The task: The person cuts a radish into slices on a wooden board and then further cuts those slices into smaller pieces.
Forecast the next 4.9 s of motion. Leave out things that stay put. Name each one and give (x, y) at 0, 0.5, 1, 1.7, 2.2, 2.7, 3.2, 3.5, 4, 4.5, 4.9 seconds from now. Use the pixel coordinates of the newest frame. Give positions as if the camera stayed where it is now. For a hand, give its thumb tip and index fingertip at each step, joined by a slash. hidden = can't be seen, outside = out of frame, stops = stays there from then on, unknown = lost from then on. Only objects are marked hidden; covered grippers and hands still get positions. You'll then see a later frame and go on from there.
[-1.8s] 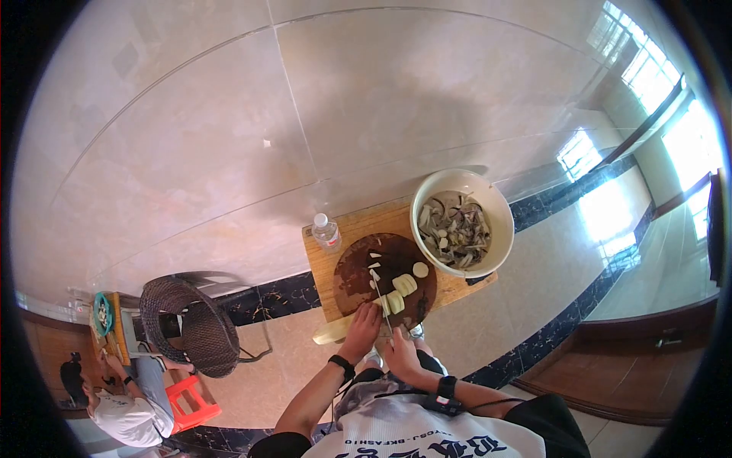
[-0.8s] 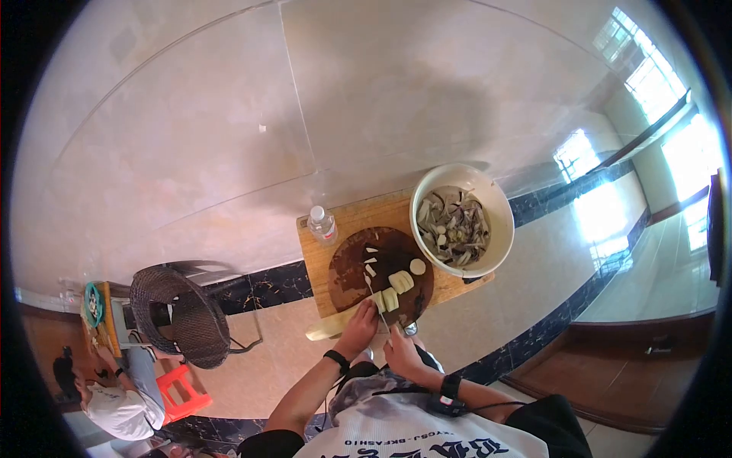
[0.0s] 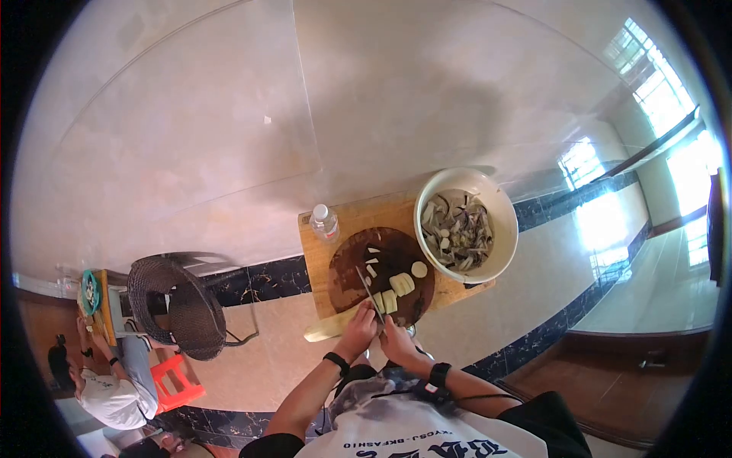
right hand: (382, 335)/(386, 321) (385, 330)/(388, 318) (391, 334)/(395, 327) (392, 330)/(397, 324) (392, 332)/(398, 326) (392, 338)/(397, 330) (392, 341)/(397, 332) (392, 342)/(396, 332) (392, 343)/(397, 331) (394, 342)/(396, 330) (388, 340)/(392, 327)

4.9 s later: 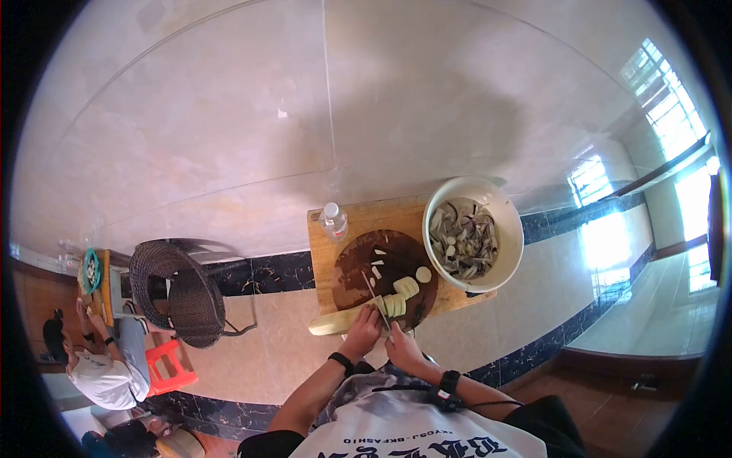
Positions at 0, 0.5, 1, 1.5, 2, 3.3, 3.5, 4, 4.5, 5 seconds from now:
right hand: (387, 342)/(393, 329) (392, 337)/(395, 327) (390, 333)/(394, 323) (388, 329)/(391, 315) (386, 328)/(391, 314) (391, 331)/(397, 323) (391, 334)/(397, 326) (388, 342)/(393, 336) stops

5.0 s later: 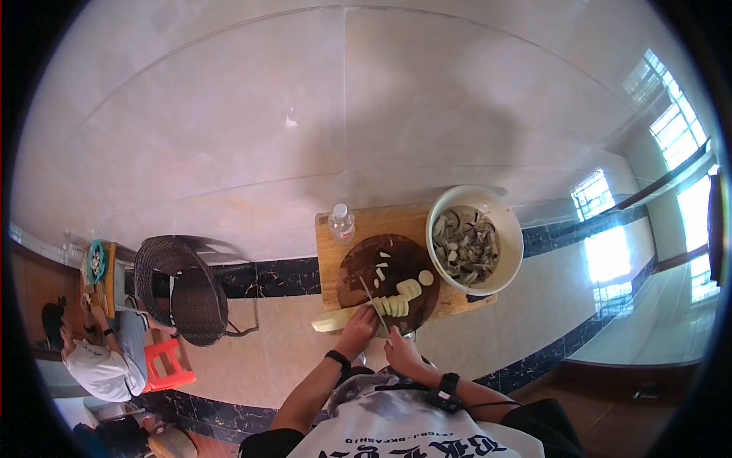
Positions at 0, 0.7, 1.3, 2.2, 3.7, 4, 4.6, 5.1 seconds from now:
right hand: (387, 344)/(392, 334) (384, 332)/(387, 321) (386, 329)/(390, 320) (392, 336)/(396, 328) stops

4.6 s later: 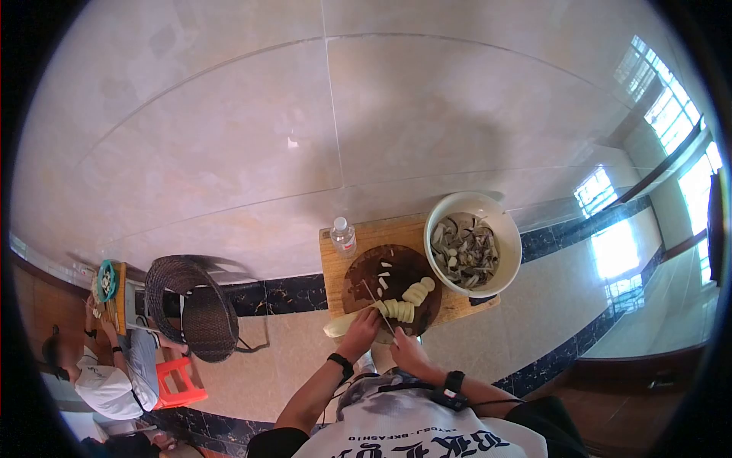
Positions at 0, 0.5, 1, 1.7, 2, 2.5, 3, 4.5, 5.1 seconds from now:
right hand: (393, 344)/(397, 335) (393, 342)/(397, 333) (388, 337)/(392, 326) (387, 333)/(390, 322) (392, 332)/(395, 325) (393, 333)/(395, 326) (393, 333)/(396, 328) (393, 334)/(398, 328) (388, 342)/(393, 335)

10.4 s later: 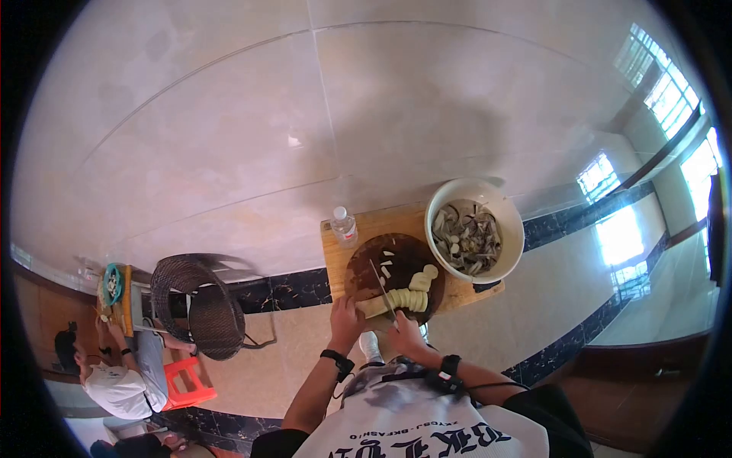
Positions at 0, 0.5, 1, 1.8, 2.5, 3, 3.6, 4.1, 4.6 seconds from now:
left hand: (359, 311)/(355, 301) (361, 307)/(356, 304) (381, 318)/(382, 308) stops

